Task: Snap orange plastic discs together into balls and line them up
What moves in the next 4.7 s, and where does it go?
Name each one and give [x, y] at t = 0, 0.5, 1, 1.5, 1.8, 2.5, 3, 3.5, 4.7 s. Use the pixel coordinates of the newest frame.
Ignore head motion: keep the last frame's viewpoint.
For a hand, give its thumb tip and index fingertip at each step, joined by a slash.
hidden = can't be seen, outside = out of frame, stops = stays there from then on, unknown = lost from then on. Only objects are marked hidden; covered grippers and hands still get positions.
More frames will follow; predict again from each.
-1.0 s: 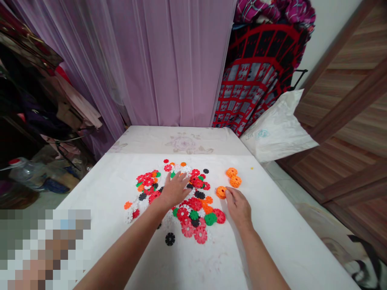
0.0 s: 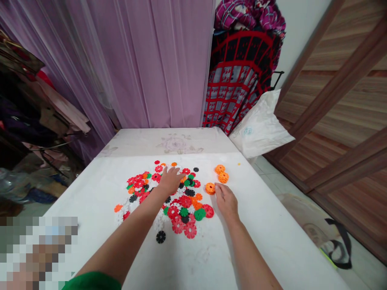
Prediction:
orange plastic disc: [183, 179] [179, 175] [208, 184] hidden hidden hidden hidden hidden hidden
left hand: [179, 181]/[185, 176] [181, 179]/[180, 172] [209, 189]/[211, 179] [209, 192]/[210, 181] [209, 190]/[209, 182] [175, 184]/[177, 180] [162, 198]/[163, 187] [187, 203]/[188, 190] [181, 214]/[175, 197]
right hand: [217, 186]/[213, 185] [221, 186]/[216, 184] [225, 185]/[219, 182] [223, 185]/[219, 178] [221, 186]/[217, 178] [222, 185]/[219, 179] [222, 186]/[219, 181] stops

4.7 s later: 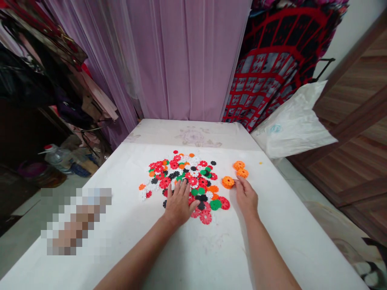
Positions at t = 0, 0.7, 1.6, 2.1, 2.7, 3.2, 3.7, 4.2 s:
left hand: [197, 201]/[191, 185] [188, 182]/[182, 170] [186, 191]/[186, 179] [202, 233]/[211, 214] [204, 227]/[208, 204] [218, 213]/[221, 198] [215, 208]/[218, 203] [204, 203]/[208, 194]
right hand: [238, 182]/[236, 178] [238, 182]/[236, 179] [238, 182]/[235, 178] [238, 182]/[235, 177] [239, 182]/[235, 177] [238, 181]/[234, 177] [238, 181]/[234, 176] [224, 186]/[232, 173]

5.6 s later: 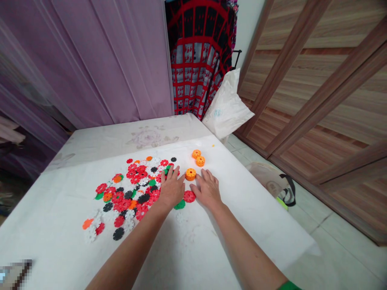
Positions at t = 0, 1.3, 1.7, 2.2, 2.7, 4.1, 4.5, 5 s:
stack of orange discs: [190, 174] [190, 174] [191, 174] [190, 172] [183, 165] [183, 157] stops
left hand: [183, 184]/[186, 176] [155, 200]/[159, 190] stops
right hand: [193, 185]/[195, 175] [191, 179]/[198, 165] [189, 178]/[191, 165] [189, 176]/[193, 165] [182, 168]/[189, 158] [183, 161]/[187, 155] [197, 162]/[207, 151] [197, 164]/[205, 152]

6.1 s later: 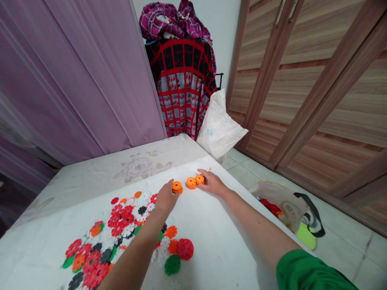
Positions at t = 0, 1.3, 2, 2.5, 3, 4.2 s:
stack of orange discs: [177, 188] [188, 184] hidden hidden [180, 187] [182, 187]
left hand: [175, 193]/[173, 180] [189, 189]/[186, 178] [191, 187]/[189, 176] [189, 190]/[185, 174] [172, 196]/[172, 188] [178, 194]/[176, 185]
right hand: [200, 185]/[197, 171] [203, 185]/[200, 172] [203, 185]/[199, 172] [202, 188]/[199, 172] [201, 186]/[202, 173] [205, 187]/[204, 176]

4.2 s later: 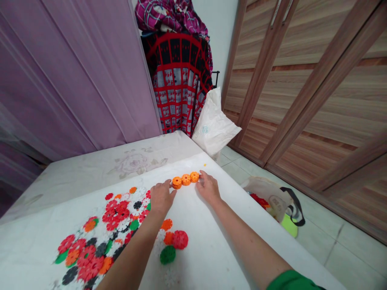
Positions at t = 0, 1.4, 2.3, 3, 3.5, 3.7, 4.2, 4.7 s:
red plastic disc: [180, 239] [180, 239] [181, 238] [182, 239] [182, 248] [182, 246] [183, 244] [181, 249]
left hand: [173, 190]/[170, 181] [134, 256]/[137, 241] [135, 253]/[141, 242] [166, 269]/[164, 249] [161, 263]/[157, 242] [155, 265]/[156, 251] [164, 261]/[165, 249] [164, 262]/[163, 246]
right hand: [199, 183]/[198, 172] [194, 182]/[197, 179] [180, 223]/[176, 220] [182, 241]/[172, 236] [179, 247]/[173, 240] [176, 249]/[172, 236] [177, 248]/[172, 239] [176, 251]/[170, 240]

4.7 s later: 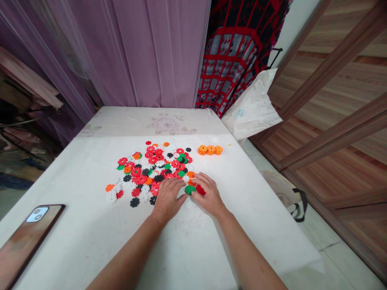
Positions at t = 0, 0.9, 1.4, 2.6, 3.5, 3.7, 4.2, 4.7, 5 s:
red plastic disc: [200, 189] [203, 175] [201, 169] [201, 168] [202, 169] [202, 169] [202, 168] [202, 170] [201, 171]
red plastic disc: hidden [201, 187] [201, 187] [201, 169] stops
left hand: [186, 193]/[186, 184] [161, 179]/[165, 174] [162, 180]/[165, 175] [161, 179]/[165, 175] [160, 178]/[163, 174] [144, 173]/[148, 167] [135, 175]/[139, 170] [142, 176]/[145, 173] [143, 176]/[146, 173]
right hand: [195, 190]/[192, 182] [201, 179]/[202, 174] [203, 174]/[203, 166] [200, 171]/[201, 167] [198, 173]/[200, 165] [199, 172]/[204, 167] [200, 172]/[203, 169] [198, 171]/[202, 167] [194, 171]/[196, 165]

